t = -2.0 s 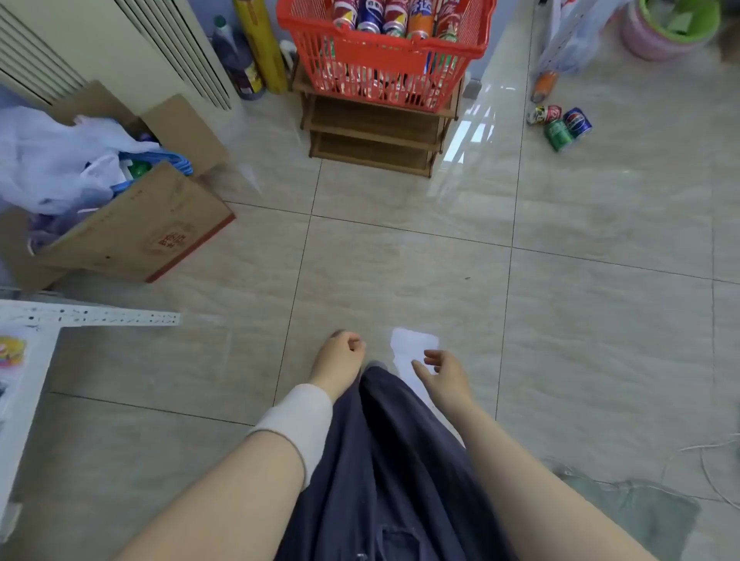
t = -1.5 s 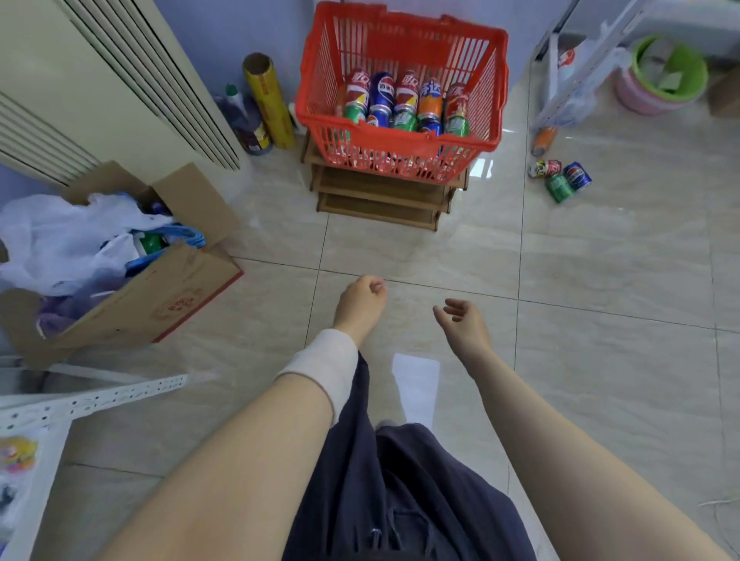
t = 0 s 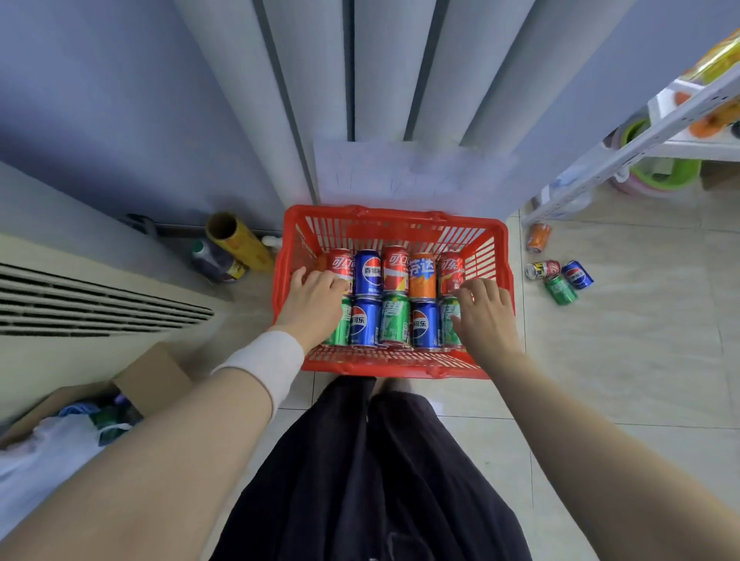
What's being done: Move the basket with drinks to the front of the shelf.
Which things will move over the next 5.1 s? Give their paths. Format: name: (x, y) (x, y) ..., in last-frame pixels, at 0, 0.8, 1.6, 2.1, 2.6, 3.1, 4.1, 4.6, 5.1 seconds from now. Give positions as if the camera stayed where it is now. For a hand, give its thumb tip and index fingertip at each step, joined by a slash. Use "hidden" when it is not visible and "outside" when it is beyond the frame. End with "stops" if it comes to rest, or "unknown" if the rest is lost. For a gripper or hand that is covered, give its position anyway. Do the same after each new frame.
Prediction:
red plastic shopping basket: (393, 295) (390, 300) (406, 333) (498, 397) (658, 426) outside outside outside (717, 256)
red Coca-Cola can: (340, 268) (339, 272) (359, 288) (468, 324) (634, 348) outside outside (737, 234) (684, 239)
red Coca-Cola can: (395, 270) (395, 269) (420, 296) (523, 365) (685, 402) outside outside outside (712, 239)
blue Pepsi can: (368, 273) (369, 273) (390, 295) (492, 347) (652, 376) outside outside outside (689, 242)
blue Pepsi can: (364, 323) (366, 319) (379, 345) (461, 393) (610, 412) (736, 386) outside outside (688, 273)
green Sprite can: (339, 323) (339, 317) (349, 339) (433, 370) (582, 381) (701, 356) outside (712, 279) (661, 275)
green Sprite can: (394, 319) (396, 316) (411, 349) (490, 411) (630, 438) outside outside outside (697, 273)
left hand: (334, 295)/(345, 278) (290, 259)/(291, 278) (313, 258)/(313, 277) (451, 274)/(429, 290) (655, 291)/(628, 305) outside outside (737, 214)/(714, 228) (679, 225)/(669, 237)
right hand: (464, 325)/(467, 307) (507, 279)/(504, 292) (542, 323)/(524, 339) (668, 468)/(627, 473) outside outside outside outside outside

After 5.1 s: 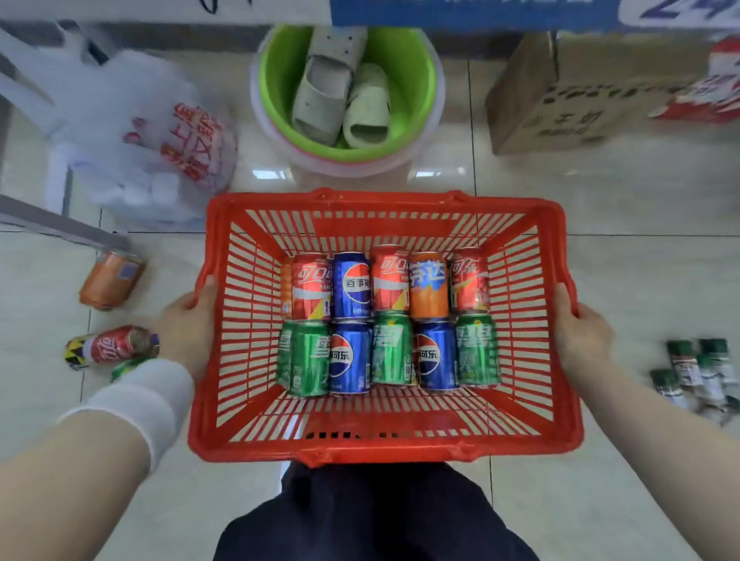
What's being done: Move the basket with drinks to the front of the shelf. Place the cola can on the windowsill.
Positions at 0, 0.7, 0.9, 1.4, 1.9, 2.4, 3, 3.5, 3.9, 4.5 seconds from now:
red plastic shopping basket: (385, 327) (397, 311) stops
red Coca-Cola can: (311, 287) (324, 277) (323, 276) (321, 275) (320, 275) (309, 277) (307, 285) hidden hidden hidden
blue Pepsi can: (351, 287) (361, 274) stops
blue Pepsi can: (349, 359) (359, 344) stops
green Sprite can: (310, 360) (320, 345) (322, 352) stops
left hand: (214, 269)/(226, 294) (232, 266)/(243, 283) (233, 278)/(202, 277) (332, 288)/(310, 277) (342, 297)/(320, 280) (328, 286)/(304, 281) (333, 298)/(317, 287) unknown
right hand: (563, 280)/(552, 311) (558, 271)/(548, 297) (540, 271)/(580, 268) (394, 261)/(414, 264) (389, 262)/(415, 253) (367, 265)/(400, 268) (374, 283)/(395, 279) unknown

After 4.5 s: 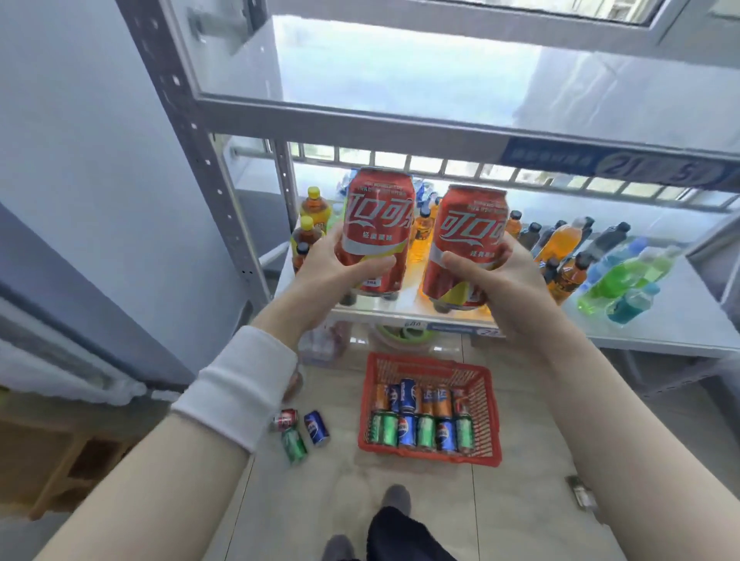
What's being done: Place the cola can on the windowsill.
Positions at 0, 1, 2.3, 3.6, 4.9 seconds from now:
red Coca-Cola can: (376, 232) outside outside outside outside
red Coca-Cola can: (465, 248) outside outside outside outside
left hand: (398, 262)/(382, 224) (353, 15)/outside (317, 23)/outside (317, 33)/(317, 4) (460, 138)/(445, 94)
right hand: (443, 260)/(453, 236) (390, 14)/outside (327, 22)/outside (333, 26)/outside (493, 164)/(528, 103)

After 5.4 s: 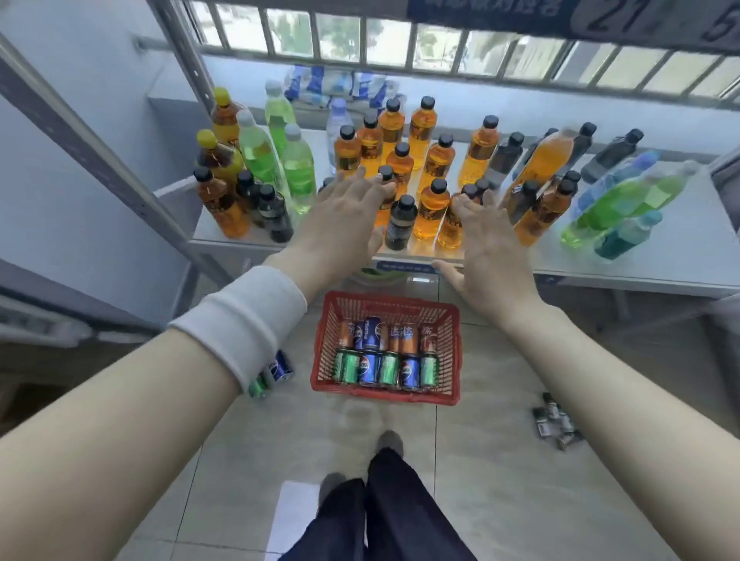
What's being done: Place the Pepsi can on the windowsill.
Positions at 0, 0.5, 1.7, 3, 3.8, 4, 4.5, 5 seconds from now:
blue Pepsi can: (372, 334) (372, 334) (358, 327) (344, 325) outside outside outside outside
blue Pepsi can: (369, 369) (369, 369) (367, 366) (407, 350) outside outside outside outside
left hand: (383, 221)/(390, 175) (375, 343)/(373, 324) (364, 325)/(360, 324) (351, 326)/(354, 322) outside outside outside outside
right hand: (433, 262)/(458, 200) (415, 355)/(433, 329) (358, 353)/(374, 357) (411, 325)/(398, 333) outside outside outside outside

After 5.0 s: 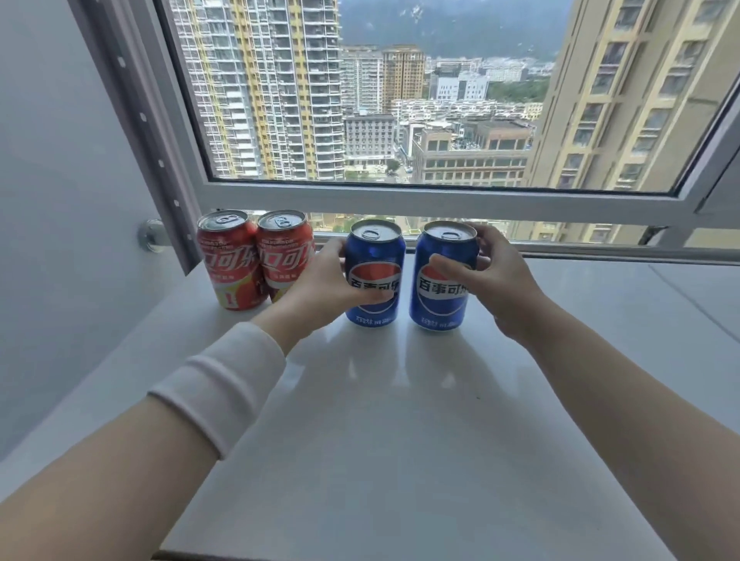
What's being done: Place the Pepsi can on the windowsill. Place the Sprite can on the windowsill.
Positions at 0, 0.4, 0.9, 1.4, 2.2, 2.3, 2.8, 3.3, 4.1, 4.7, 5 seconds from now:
blue Pepsi can: (373, 273) (371, 267) (363, 260) (345, 258) stops
blue Pepsi can: (443, 276) (430, 266) (421, 260) (402, 257) stops
left hand: (391, 295)/(370, 248) (384, 290)/(363, 208) (381, 260)/(387, 209) (360, 256)/(367, 203) (363, 265)/(364, 189) (369, 257)/(367, 176) (531, 494)/(506, 382) outside outside outside outside
right hand: (431, 258)/(449, 225) (413, 254)/(436, 221) (405, 249)/(427, 212) (385, 245)/(408, 211) (382, 248)/(431, 206) (396, 247)/(458, 209) (588, 526)/(613, 402) outside outside outside outside

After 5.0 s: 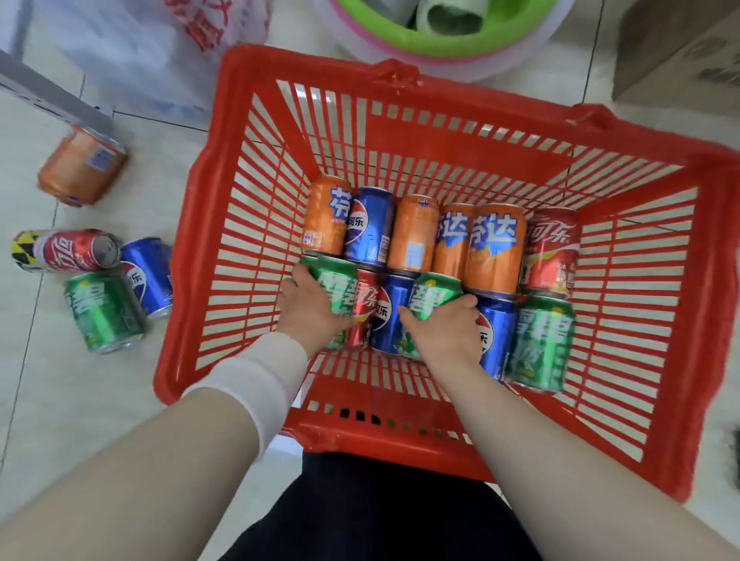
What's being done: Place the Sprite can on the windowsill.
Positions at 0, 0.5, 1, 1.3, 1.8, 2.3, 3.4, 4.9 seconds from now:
green Sprite can: (332, 300) (337, 367) hidden hidden hidden hidden hidden hidden
green Sprite can: (429, 315) (544, 417) hidden hidden hidden hidden hidden hidden
left hand: (356, 318)/(302, 270) (385, 406)/(360, 336) unknown
right hand: (401, 305)/(461, 300) (490, 401)/(532, 364) unknown

